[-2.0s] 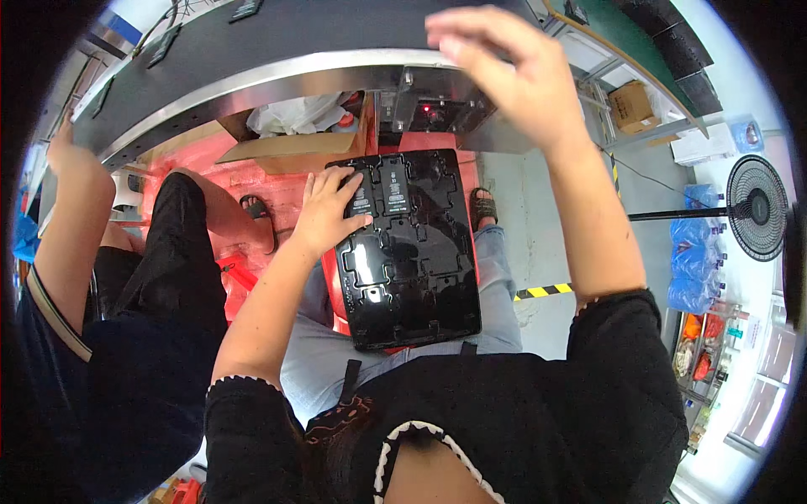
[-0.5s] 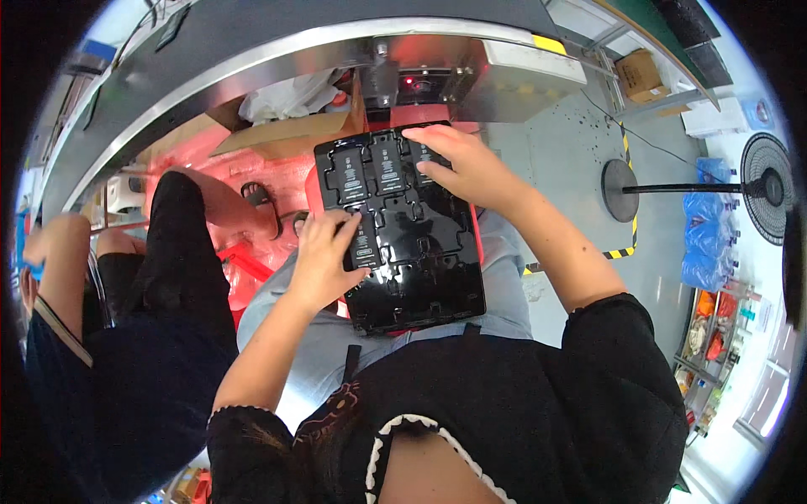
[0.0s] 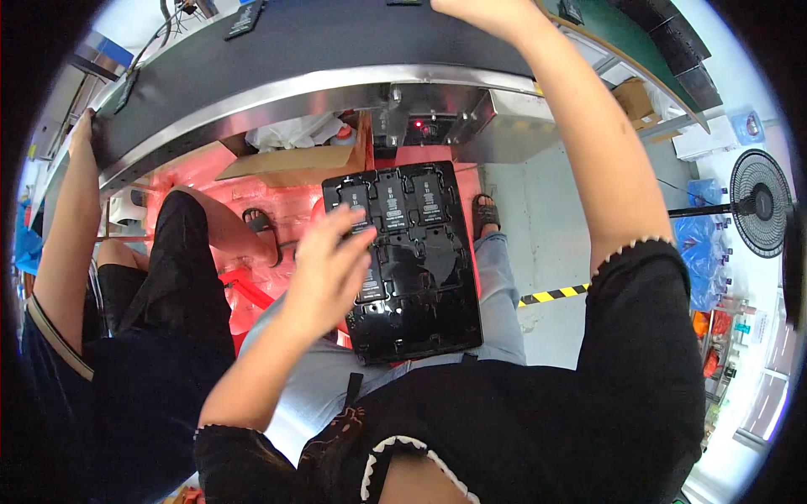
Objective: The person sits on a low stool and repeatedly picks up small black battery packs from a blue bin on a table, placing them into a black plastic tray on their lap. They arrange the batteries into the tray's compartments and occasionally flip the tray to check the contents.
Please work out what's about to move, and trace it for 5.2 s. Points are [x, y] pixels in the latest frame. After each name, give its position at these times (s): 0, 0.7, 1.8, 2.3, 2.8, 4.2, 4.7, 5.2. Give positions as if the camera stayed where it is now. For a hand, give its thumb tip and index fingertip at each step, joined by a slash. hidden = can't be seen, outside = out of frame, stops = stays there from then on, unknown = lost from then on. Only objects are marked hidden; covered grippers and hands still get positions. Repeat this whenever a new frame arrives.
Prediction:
black battery pack: [406, 3] [437, 240] [443, 262] stops
black battery pack: hidden hidden hidden outside hidden hidden [605, 65] [487, 291]
left hand: [360, 261]/[372, 231] [350, 10]/outside [410, 265]/[408, 233] [413, 256]/[411, 233] [412, 252]/[409, 229] [410, 307]/[414, 256] [440, 7]/outside [489, 167]/[530, 62]
right hand: outside [451, 263]/[419, 207] outside outside [445, 7]/outside [498, 5]/outside [597, 95]/[624, 17] [493, 317]/[484, 249]

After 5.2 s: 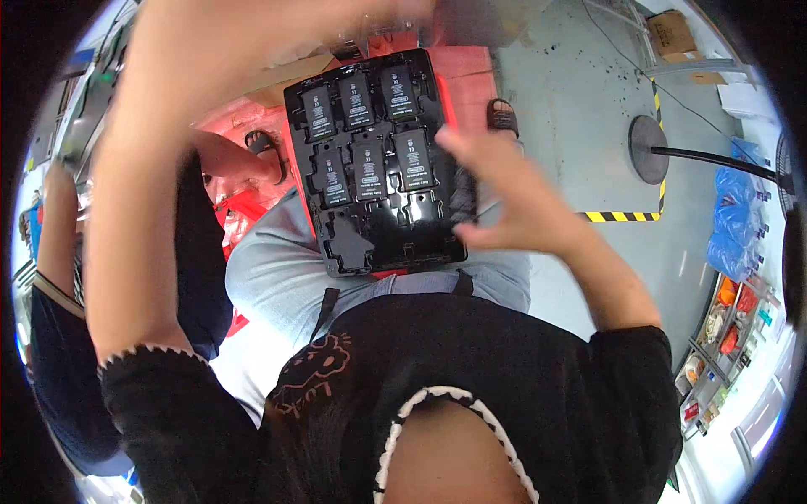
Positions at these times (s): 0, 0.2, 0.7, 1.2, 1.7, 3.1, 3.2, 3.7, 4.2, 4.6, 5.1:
black battery pack: [462, 192] [429, 221] [433, 218] [437, 215] [437, 215] hidden hidden hidden hidden hidden hidden
black battery pack: hidden [336, 247] [352, 240] [342, 237] stops
black plastic tray: hidden hidden hidden outside outside [426, 146] stops
left hand: [375, 19]/outside [343, 270]/[348, 209] [367, 246]/[362, 210] [395, 254]/[394, 219] [410, 233]/[403, 191] [395, 204]/[371, 154] [390, 217]/[366, 171] [389, 212]/[362, 165] [386, 211]/[358, 163] [384, 208]/[358, 161] [357, 223]/[324, 189]
right hand: [467, 224]/[443, 137] [441, 252]/[408, 201] [405, 250]/[382, 206] [549, 10]/outside [636, 83]/[644, 33] unknown

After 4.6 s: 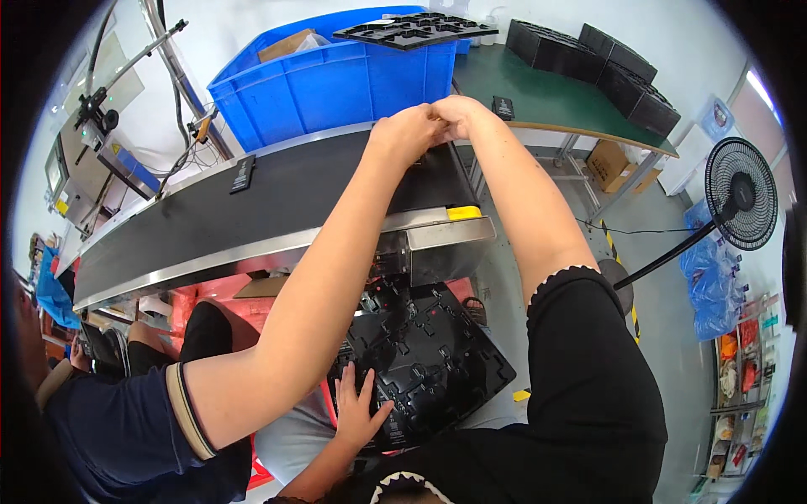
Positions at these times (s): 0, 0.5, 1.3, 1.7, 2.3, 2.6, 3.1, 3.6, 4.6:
black plastic tray: [424, 363] [424, 363] [424, 363] [424, 363] [407, 367] [389, 373] [395, 369] stops
black battery pack: hidden hidden [393, 148] [391, 131] [345, 154] [361, 290] [396, 361] [389, 360] [391, 368]
left hand: [390, 405]/[369, 369] [369, 416]/[343, 390] [333, 419]/[312, 399] [379, 414]/[359, 387] [379, 430]/[393, 412] [371, 433]/[371, 411] [358, 399]/[333, 373] [358, 402]/[333, 374] [363, 347]/[335, 298]
right hand: [419, 114]/[413, 120] [352, 103]/[343, 116] [379, 138]/[398, 146] [375, 109]/[391, 120] [330, 138]/[352, 143] [369, 264]/[376, 259] [398, 369]/[410, 354] [401, 351]/[404, 340] [342, 307]/[361, 287]

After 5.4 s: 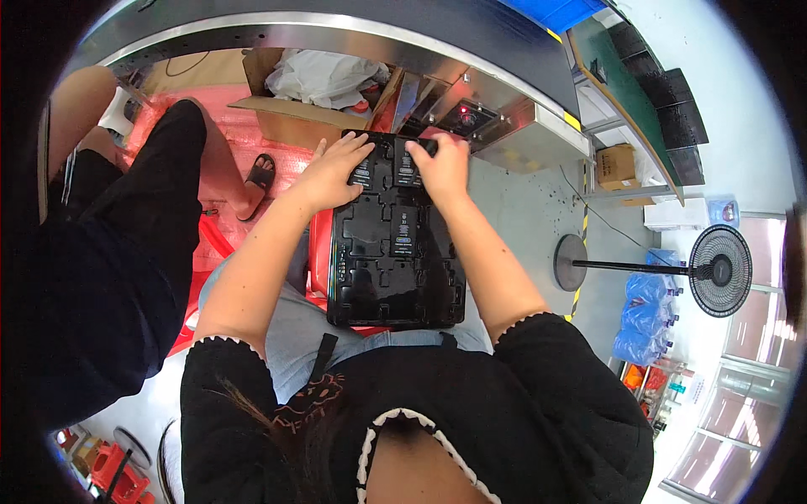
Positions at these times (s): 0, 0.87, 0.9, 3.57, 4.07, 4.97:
black battery pack: [429, 147] [455, 171] [455, 171] [441, 178] stops
black battery pack: hidden hidden hidden hidden [440, 67] [365, 223]
left hand: [356, 190]/[371, 143] [408, 191]/[429, 157] [408, 189]/[428, 153] outside [425, 95]/[453, 33] [368, 246]/[381, 207]
right hand: [407, 146]/[435, 143] [434, 163]/[469, 166] [432, 163]/[469, 165] [433, 270]/[429, 225] [442, 276]/[453, 243] [458, 7]/outside

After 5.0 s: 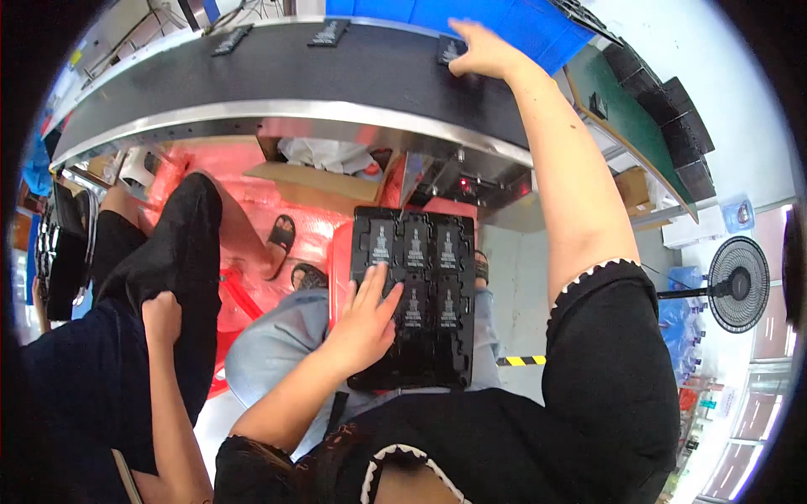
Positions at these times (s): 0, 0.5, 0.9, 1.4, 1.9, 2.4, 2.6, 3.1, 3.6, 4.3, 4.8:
black battery pack: [451, 52] [476, 233] [444, 360] stops
black battery pack: [329, 33] [337, 136] [352, 243] [376, 356] stops
black battery pack: [231, 40] hidden hidden hidden [468, 65] [485, 182] [410, 365] stops
right hand: [445, 65]/[438, 34] [477, 262]/[468, 186] [446, 380]/[437, 343] [453, 343]/[441, 322] [469, 81]/[475, 32] [476, 169]/[483, 87] [421, 368]/[406, 319] [418, 353]/[412, 326] [432, 350]/[423, 317] [448, 363]/[444, 331] [453, 343]/[452, 320]

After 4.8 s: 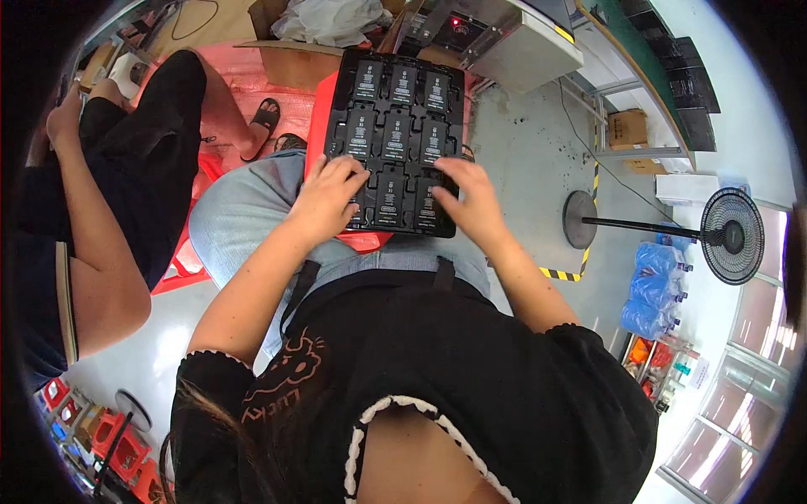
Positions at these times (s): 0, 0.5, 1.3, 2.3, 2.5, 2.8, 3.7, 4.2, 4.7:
black plastic tray: hidden hidden [358, 113] [403, 141] [408, 144] [385, 144] [391, 109] [405, 126] [398, 130]
stack of black plastic trays: hidden hidden hidden hidden hidden [351, 152] [376, 118] [372, 133] [371, 139]
left hand: [354, 210]/[366, 170] [350, 207]/[359, 169] [257, 145]/[270, 137] [351, 174]/[340, 180] [350, 196]/[347, 203] [348, 179]/[357, 201] [362, 215]/[362, 163] [364, 173]/[367, 154] [368, 182]/[379, 180]
right hand: [437, 190]/[438, 161] [471, 73]/[480, 43] [427, 124]/[455, 92] [464, 145]/[468, 160] [472, 146]/[475, 165] [403, 198]/[421, 139] [428, 176]/[409, 120] [422, 198]/[399, 143] [419, 212]/[398, 162]

